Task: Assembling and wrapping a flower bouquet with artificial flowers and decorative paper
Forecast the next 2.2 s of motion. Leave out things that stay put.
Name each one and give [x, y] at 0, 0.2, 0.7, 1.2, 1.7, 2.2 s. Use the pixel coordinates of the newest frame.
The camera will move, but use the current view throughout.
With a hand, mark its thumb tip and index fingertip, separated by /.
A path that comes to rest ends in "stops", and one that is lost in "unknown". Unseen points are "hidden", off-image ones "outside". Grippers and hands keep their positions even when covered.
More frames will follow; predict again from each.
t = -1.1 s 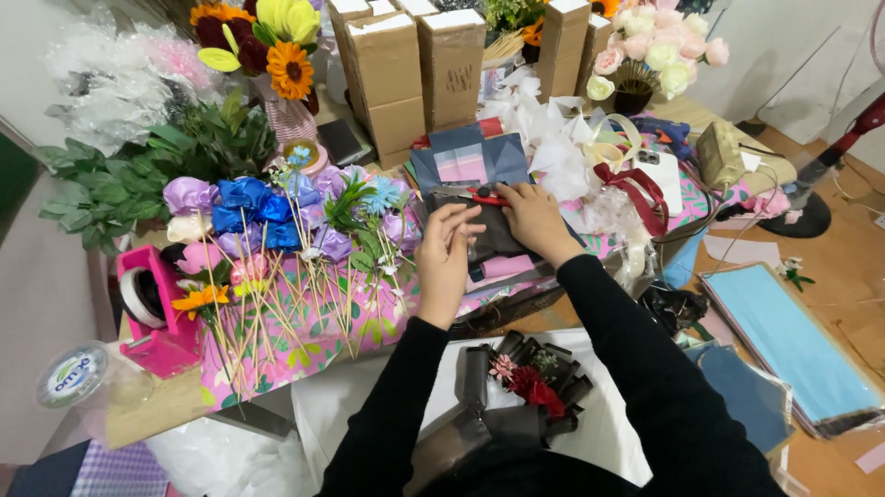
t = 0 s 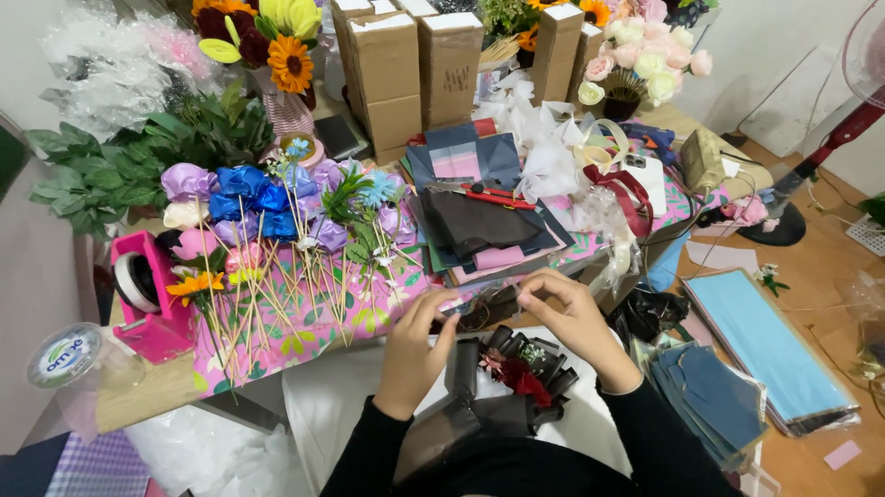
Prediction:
flower bouquet wrapped in black paper: [503, 387] [503, 387] [506, 398] [519, 393] [469, 334] [385, 316]
strip of clear tape: [487, 291] [534, 326] hidden hidden hidden hidden
left hand: [457, 321]/[457, 299] [438, 383]/[445, 370] [451, 431]/[455, 413] [447, 466]/[435, 414] [382, 457]/[351, 403] [335, 460]/[283, 417]
right hand: [521, 296]/[517, 305] [538, 334]/[531, 339] [604, 415]/[591, 393] [628, 397]/[624, 393] [586, 245]/[587, 247] [572, 248]/[599, 257]

